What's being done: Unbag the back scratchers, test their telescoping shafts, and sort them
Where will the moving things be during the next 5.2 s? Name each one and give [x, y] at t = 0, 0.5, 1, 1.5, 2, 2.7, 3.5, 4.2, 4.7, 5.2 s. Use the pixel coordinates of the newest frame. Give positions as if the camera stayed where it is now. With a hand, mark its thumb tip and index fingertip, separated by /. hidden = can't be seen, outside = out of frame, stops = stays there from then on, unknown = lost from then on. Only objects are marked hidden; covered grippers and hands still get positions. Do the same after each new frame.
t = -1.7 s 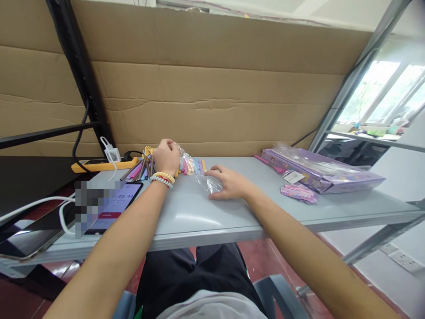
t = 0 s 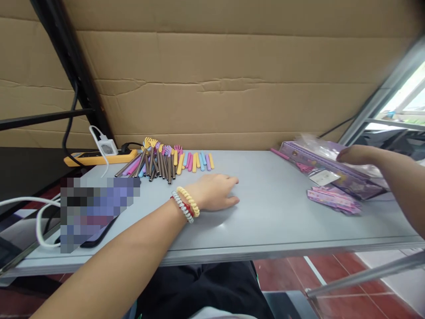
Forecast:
pink telescoping back scratcher: [291, 160] [290, 160] [269, 157] [220, 165] [216, 178] [224, 202] [222, 203] [222, 203] [217, 203] [217, 205]
long clear plastic bag: [302, 167] [303, 168] [285, 169] [226, 179] [221, 192] [221, 215] [223, 214] [222, 213] [215, 213] [212, 214]
pink and white label card: [323, 177] [321, 180] [293, 193] [246, 214] [234, 240] [209, 278] [213, 279] [195, 285] [181, 272] [173, 274]
left hand: [239, 200]/[237, 188] [236, 200]/[235, 186] [231, 194]/[229, 178] [218, 150]/[217, 163] [218, 163]/[215, 169] [235, 187]/[226, 191] [234, 177]/[230, 164] [235, 178]/[238, 167] [236, 179]/[237, 174] [236, 182]/[238, 180]
right hand: [332, 148]/[336, 152] [293, 165]/[297, 167] [267, 160]/[267, 159] [218, 171]/[219, 155] [215, 185]/[212, 156] [228, 161]/[228, 164] [236, 147]/[234, 166] [236, 158]/[236, 161] [237, 164]/[239, 164] [238, 169]/[237, 167]

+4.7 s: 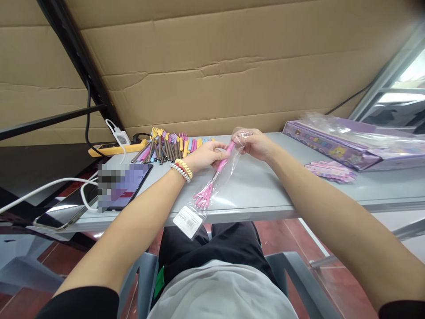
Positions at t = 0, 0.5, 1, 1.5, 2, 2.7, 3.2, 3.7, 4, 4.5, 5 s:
pink telescoping back scratcher: [216, 175] [215, 176] [215, 179] [229, 163] [248, 146] [255, 139] [231, 131] [230, 133] [227, 136] [227, 137] [238, 134]
long clear plastic bag: [214, 183] [211, 184] [210, 188] [215, 182] [233, 170] [234, 156] [202, 120] [199, 120] [196, 123] [191, 125] [177, 125]
pink and white label card: [188, 222] [182, 222] [180, 226] [184, 221] [211, 209] [216, 174] [169, 114] [168, 110] [166, 111] [158, 115] [138, 123]
left hand: [232, 155]/[234, 152] [232, 157]/[235, 157] [236, 159]/[239, 159] [234, 158]/[235, 149] [237, 163]/[234, 154] [227, 150]/[235, 144] [214, 125]/[206, 127] [215, 126]/[211, 120] [213, 127]/[209, 123] [203, 125]/[203, 125] [185, 122]/[184, 120]
right hand: [233, 142]/[235, 142] [235, 146]/[235, 146] [236, 153]/[234, 150] [244, 138]/[246, 140] [258, 115]/[262, 123] [265, 124]/[268, 121] [244, 146]/[243, 142] [241, 146]/[245, 145] [239, 147]/[239, 146] [240, 147]/[240, 146] [245, 145]/[250, 143]

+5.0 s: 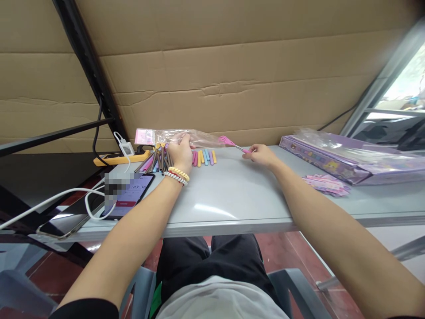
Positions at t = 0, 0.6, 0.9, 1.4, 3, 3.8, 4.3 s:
pink telescoping back scratcher: [237, 147] [239, 156] [239, 159] [240, 160] [227, 158] stops
long clear plastic bag: [181, 138] [211, 147] [210, 153] [216, 157] [201, 145] [209, 149] [205, 157]
pink and white label card: [145, 136] [190, 131] [196, 139] [205, 140] [169, 142] [174, 143] [169, 161]
left hand: [188, 136]/[187, 134] [218, 152]/[214, 155] [221, 161]/[218, 165] [227, 167]/[222, 173] unknown
right hand: [244, 157]/[249, 156] [244, 164]/[251, 162] [243, 165]/[250, 163] [242, 167]/[247, 164] [232, 166]/[235, 163] [230, 171]/[236, 166] [227, 175]/[236, 169]

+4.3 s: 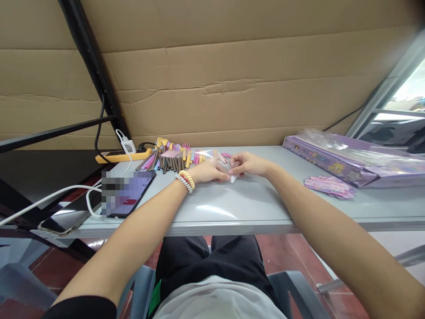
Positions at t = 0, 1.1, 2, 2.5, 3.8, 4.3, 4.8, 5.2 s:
long clear plastic bag: [207, 156] [217, 153] stops
left hand: [230, 179]/[229, 170] [230, 172]/[228, 168] [226, 170]/[226, 166] [227, 170]/[226, 166] [234, 166]/[227, 169] [230, 168]/[222, 175] stops
right hand: [228, 174]/[238, 169] [228, 166]/[234, 170] stops

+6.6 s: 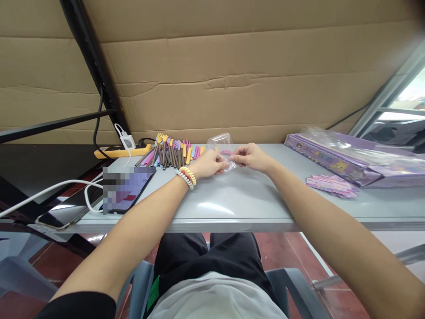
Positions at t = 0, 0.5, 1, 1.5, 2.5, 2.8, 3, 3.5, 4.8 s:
long clear plastic bag: [222, 147] [221, 148] [214, 150] [216, 152] [217, 205] [218, 215] [229, 219] [226, 229] [216, 228]
pink and white label card: [224, 140] [222, 142] [185, 139] [201, 115] [238, 149] [236, 156] [231, 162] [231, 171] [253, 136]
left hand: [229, 165]/[221, 172] [231, 166]/[222, 173] [222, 146]/[217, 137] [214, 140]/[216, 135] [229, 178]/[224, 181] [237, 174]/[232, 175] [231, 170]/[226, 170] [225, 178]/[220, 177] [220, 178]/[221, 178]
right hand: [228, 158]/[239, 163] [228, 160]/[239, 164] [230, 172]/[241, 172] [229, 167]/[233, 170] [233, 160]/[235, 157] [233, 164]/[235, 159] [231, 171]/[230, 162] [236, 166]/[232, 161] [254, 132]/[257, 137]

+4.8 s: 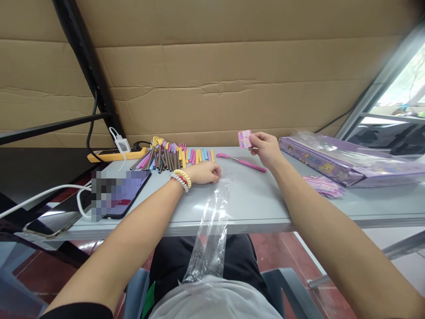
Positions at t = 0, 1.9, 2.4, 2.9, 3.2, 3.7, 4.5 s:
pink and white label card: [245, 139] hidden [285, 172] [282, 171] [282, 171] [292, 158] [305, 179]

